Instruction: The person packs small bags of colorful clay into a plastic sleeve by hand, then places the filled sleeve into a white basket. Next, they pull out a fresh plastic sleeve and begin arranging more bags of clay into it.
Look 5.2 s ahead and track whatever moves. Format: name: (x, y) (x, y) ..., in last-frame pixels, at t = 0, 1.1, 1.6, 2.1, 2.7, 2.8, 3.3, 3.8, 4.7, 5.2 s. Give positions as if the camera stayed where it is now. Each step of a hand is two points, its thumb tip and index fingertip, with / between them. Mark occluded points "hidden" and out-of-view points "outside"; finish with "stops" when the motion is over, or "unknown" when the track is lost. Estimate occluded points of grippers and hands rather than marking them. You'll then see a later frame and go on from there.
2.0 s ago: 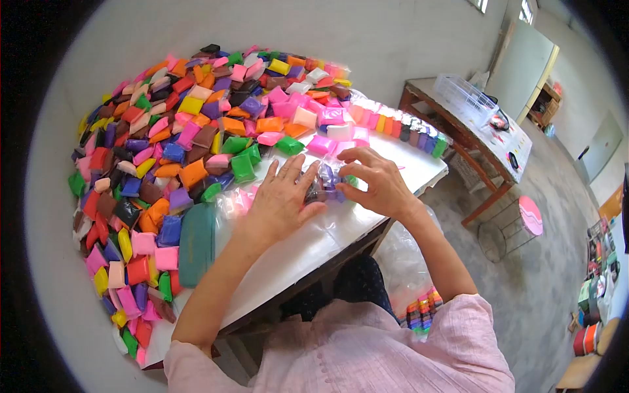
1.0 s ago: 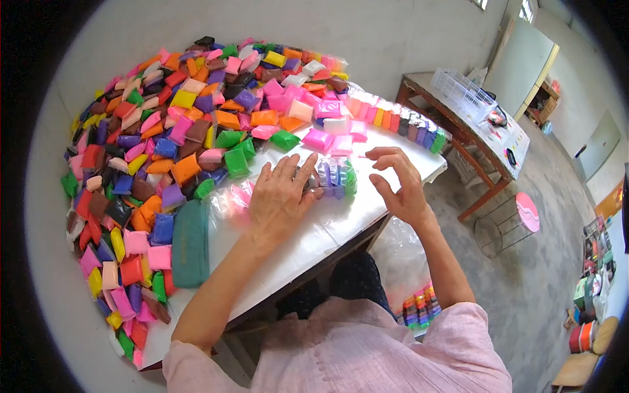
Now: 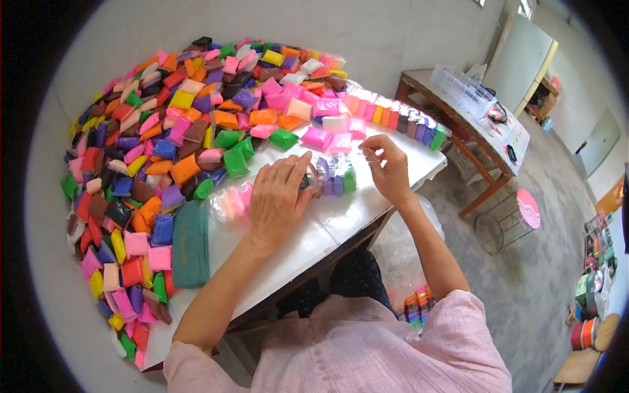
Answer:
left hand: (311, 191)/(307, 152) (309, 180)/(301, 149) (309, 181)/(304, 151) (307, 181)/(314, 151) (302, 181)/(313, 150) (298, 182)/(314, 152) (305, 187)/(303, 149) (307, 186)/(299, 141) (302, 188)/(300, 151) (286, 190)/(275, 151)
right hand: (366, 155)/(363, 144) (349, 165)/(338, 152) (348, 177)/(342, 171) (352, 180)/(339, 173) (352, 182)/(343, 175) (351, 183)/(342, 175) (350, 182)/(341, 174) (342, 174)/(346, 146) (331, 177)/(327, 141) (335, 177)/(324, 142)

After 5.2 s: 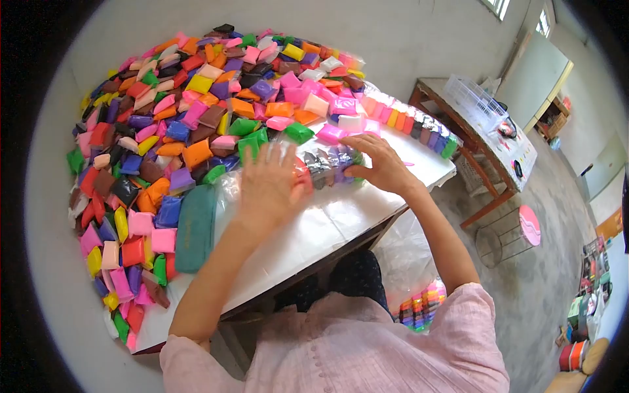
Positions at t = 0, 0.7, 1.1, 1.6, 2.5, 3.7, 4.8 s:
left hand: (299, 183)/(292, 144) (267, 202)/(253, 154) (250, 212)/(219, 163) (252, 201)/(220, 164) (241, 197)/(236, 182) (238, 195)/(236, 195) (255, 188)/(255, 154)
right hand: (348, 174)/(341, 140) (338, 179)/(325, 141) (291, 196)/(282, 173) (262, 205)/(259, 199) (265, 207)/(252, 196) (278, 188)/(266, 143) (287, 181)/(282, 132)

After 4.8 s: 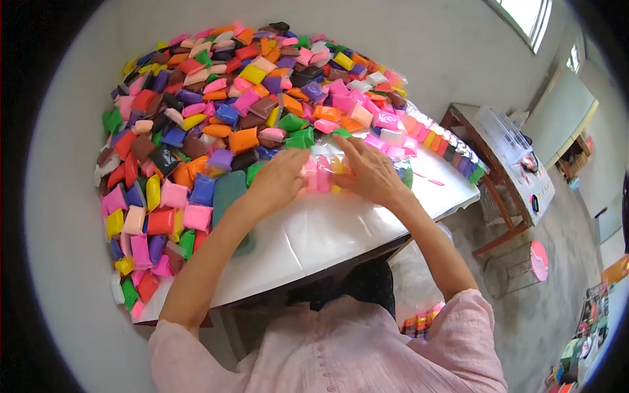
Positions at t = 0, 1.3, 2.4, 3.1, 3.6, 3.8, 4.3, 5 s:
left hand: (300, 182)/(305, 150) (326, 193)/(336, 160) (321, 198)/(329, 161) (332, 193)/(328, 162) (324, 195)/(324, 165) stops
right hand: (331, 180)/(335, 134) (418, 198)/(423, 151) (400, 201)/(422, 154) (353, 193)/(354, 142) (405, 188)/(406, 144) (430, 189)/(429, 150) (395, 188)/(396, 149) (369, 187)/(365, 134)

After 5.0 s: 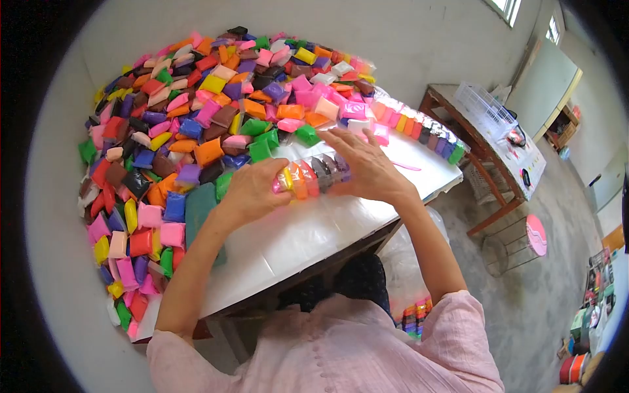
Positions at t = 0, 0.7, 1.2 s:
left hand: (291, 199)/(284, 164) (301, 191)/(289, 149) (255, 213)/(259, 170)
right hand: (335, 183)/(321, 129) (331, 187)/(321, 130) (348, 195)/(334, 141)

